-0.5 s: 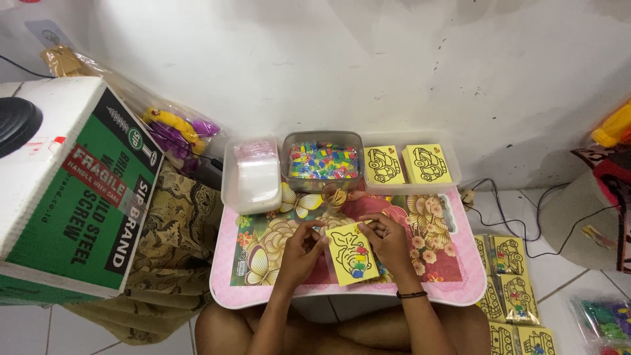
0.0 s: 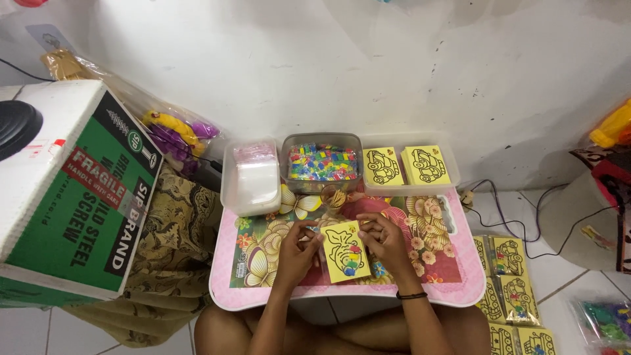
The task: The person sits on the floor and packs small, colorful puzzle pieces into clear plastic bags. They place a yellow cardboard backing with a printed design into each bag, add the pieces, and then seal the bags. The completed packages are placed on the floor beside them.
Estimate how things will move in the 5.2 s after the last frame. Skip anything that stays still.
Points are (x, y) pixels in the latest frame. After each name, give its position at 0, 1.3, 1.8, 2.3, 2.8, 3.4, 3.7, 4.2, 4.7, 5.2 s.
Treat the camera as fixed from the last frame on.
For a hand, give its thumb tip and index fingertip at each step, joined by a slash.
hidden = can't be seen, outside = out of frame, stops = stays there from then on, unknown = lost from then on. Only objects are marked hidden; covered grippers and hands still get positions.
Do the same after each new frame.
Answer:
yellow picture card in clear bag with colorful pieces: (345, 251) (362, 237) (401, 251) (495, 284) (537, 294) (495, 289) (491, 289) stops
left hand: (319, 235)/(316, 224) (319, 236)/(324, 231) (322, 236)/(328, 232) (319, 236)/(323, 232) (305, 240)/(305, 237) (309, 241)/(308, 238) (311, 242)/(310, 238) (320, 240)/(321, 238) (317, 241)/(320, 236) (318, 248)/(322, 243)
right hand: (360, 232)/(358, 216) (376, 223)/(369, 218) (414, 258)/(412, 236) (511, 294)/(511, 271) (545, 302)/(545, 285) (507, 295)/(504, 282) (483, 300)/(484, 282) (515, 281)/(519, 266) (391, 254)/(401, 225) (333, 257)/(344, 227)

